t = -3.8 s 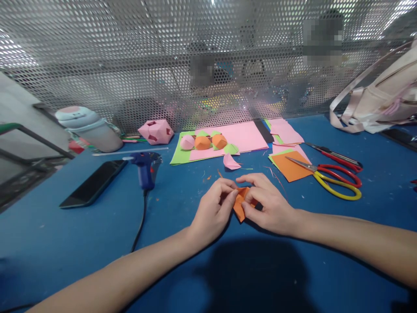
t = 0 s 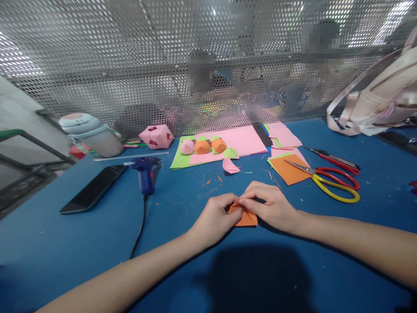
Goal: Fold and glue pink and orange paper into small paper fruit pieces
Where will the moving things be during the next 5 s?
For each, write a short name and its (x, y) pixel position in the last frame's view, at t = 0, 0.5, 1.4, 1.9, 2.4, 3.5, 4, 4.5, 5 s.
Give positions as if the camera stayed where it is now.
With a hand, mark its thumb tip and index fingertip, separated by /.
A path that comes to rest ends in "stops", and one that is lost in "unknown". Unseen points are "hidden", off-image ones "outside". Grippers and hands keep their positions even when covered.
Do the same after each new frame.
orange folded paper piece: (245, 217) (246, 219) (237, 201) (237, 204) (237, 204) (243, 198) (235, 191) (238, 201) (233, 193)
left hand: (240, 208)/(242, 214) (238, 212)/(243, 218) (234, 195)/(235, 195) (235, 200)/(240, 200) (236, 198)/(243, 195) (232, 198)/(241, 185) (229, 185)/(234, 185) (236, 194)/(227, 200) (229, 191)/(221, 197)
right hand: (243, 202)/(240, 206) (241, 206)/(242, 208) (242, 196)/(244, 196) (243, 197)/(248, 203) (244, 198)/(247, 204) (249, 186)/(243, 190) (246, 191)/(247, 193) (244, 194)/(246, 197) (242, 198)/(248, 199)

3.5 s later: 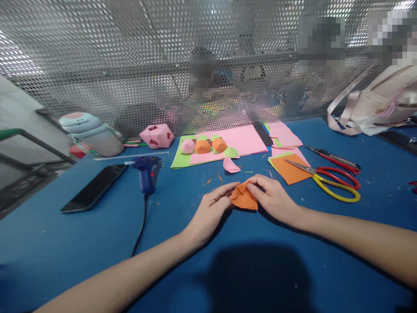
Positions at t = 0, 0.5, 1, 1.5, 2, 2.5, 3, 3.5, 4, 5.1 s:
orange folded paper piece: (244, 197) (236, 190) (238, 201) (234, 192) (235, 195) (241, 211) (246, 219) (243, 213) (245, 211) (238, 201)
left hand: (233, 197)/(242, 184) (229, 184)/(234, 185) (237, 193)/(228, 200) (229, 190)/(221, 197) (231, 193)/(223, 195) (240, 204)/(232, 204) (243, 209)/(238, 209) (247, 204)/(238, 202) (242, 196)/(242, 203) (236, 195)/(235, 189)
right hand: (250, 185)/(244, 190) (247, 191)/(248, 192) (244, 193)/(246, 196) (243, 197)/(249, 198) (247, 194)/(242, 182) (243, 200)/(240, 200) (242, 202)/(243, 206) (247, 196)/(245, 200) (248, 195)/(248, 200) (246, 190)/(244, 195)

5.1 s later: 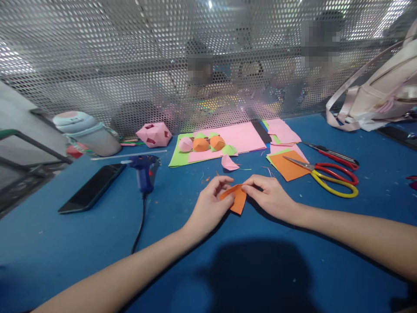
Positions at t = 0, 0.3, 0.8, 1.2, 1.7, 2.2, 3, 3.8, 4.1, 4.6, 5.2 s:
orange folded paper piece: (237, 198) (234, 195) (242, 206) (242, 205) (243, 209) (244, 218) (240, 201) (239, 198) (239, 197) (237, 192) (230, 191)
left hand: (235, 193)/(234, 187) (235, 189)/(234, 190) (241, 194)/(239, 201) (240, 192)/(243, 201) (241, 194)/(244, 203) (243, 199)/(245, 211) (234, 190)/(235, 194) (233, 187)/(238, 186) (233, 187)/(236, 186) (233, 188)/(237, 189) (231, 186)/(232, 185)

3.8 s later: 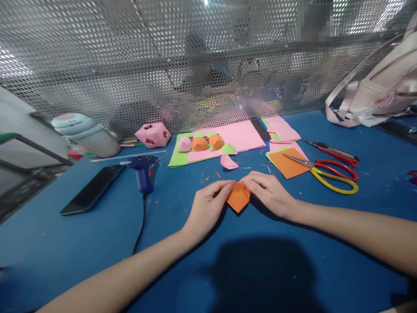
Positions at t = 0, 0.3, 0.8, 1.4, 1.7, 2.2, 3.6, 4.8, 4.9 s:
orange folded paper piece: (238, 197) (238, 195) (236, 191) (230, 190) (218, 179) (216, 180) (220, 182) (228, 186) (227, 186)
pink folded paper piece: (229, 163) (229, 163) (229, 163) (229, 163) (229, 163) (230, 148) (240, 182) (227, 172) (225, 174)
left hand: (232, 185)/(237, 185) (232, 185)/(236, 185) (232, 187)/(236, 188) (231, 185)/(231, 184) (219, 176)/(219, 176) (219, 176)/(218, 176) (220, 178)/(221, 176) (227, 180)/(224, 182) (227, 181)/(223, 183)
right hand: (245, 184)/(243, 193) (244, 187)/(246, 194) (242, 187)/(249, 195) (245, 181)/(247, 194) (246, 160)/(238, 162) (233, 145)/(228, 147) (241, 176)/(244, 181) (234, 179)/(239, 179) (235, 180)/(239, 179)

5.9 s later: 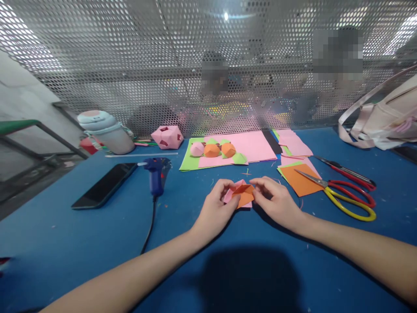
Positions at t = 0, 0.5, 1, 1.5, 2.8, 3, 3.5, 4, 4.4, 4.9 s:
orange folded paper piece: (244, 195) (251, 178) (250, 186) (240, 215) (249, 213) (250, 217) (254, 221) (244, 191) (237, 187) (236, 198)
pink folded paper piece: (230, 196) (239, 198) (242, 202) (242, 203) (243, 206) (244, 210) (246, 215) (242, 207) (239, 203) (243, 205)
left hand: (239, 195)/(236, 189) (235, 188)/(232, 186) (240, 197)/(244, 197) (238, 195)/(231, 187) (244, 198)/(236, 202) (243, 201)/(237, 204) (245, 200)/(251, 201) (241, 195)/(246, 195) (237, 192)/(243, 192) (241, 195)/(248, 194)
right hand: (256, 191)/(250, 187) (262, 178)/(261, 175) (261, 182)/(251, 177) (254, 193)/(242, 193) (249, 198)/(246, 201) (247, 201)/(244, 203) (249, 201)/(250, 209) (250, 196)/(251, 202) (253, 197)/(254, 202) (254, 193)/(250, 196)

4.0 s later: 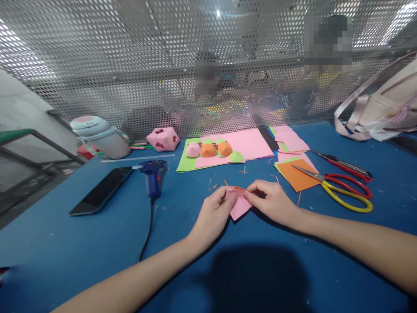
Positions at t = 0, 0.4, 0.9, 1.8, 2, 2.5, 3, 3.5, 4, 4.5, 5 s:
orange folded paper piece: (240, 189) (233, 185) (232, 196) (232, 218) (232, 218) (228, 192) (231, 195) (231, 194) (255, 197) (247, 213) (235, 190)
pink folded paper piece: (239, 204) (236, 201) (240, 202) (241, 208) (242, 209) (238, 204) (240, 206) (241, 206) (245, 205) (241, 205) (227, 184)
left hand: (237, 193)/(242, 193) (233, 190)/(239, 190) (237, 193)/(245, 192) (235, 191)/(247, 192) (239, 194)/(247, 197) (238, 197)/(237, 196) (242, 198)/(237, 201) (243, 196)/(235, 203) (242, 201)/(244, 201) (239, 199)/(234, 203) (226, 181)/(221, 184)
right hand: (246, 194)/(247, 199) (249, 194)/(250, 199) (250, 191)/(246, 194) (252, 197)/(248, 200) (252, 196)/(251, 201) (244, 201)/(247, 197) (244, 198)/(246, 199) (247, 192)/(247, 200) (249, 197)/(248, 202) (246, 194)/(252, 202) (231, 172)/(231, 181)

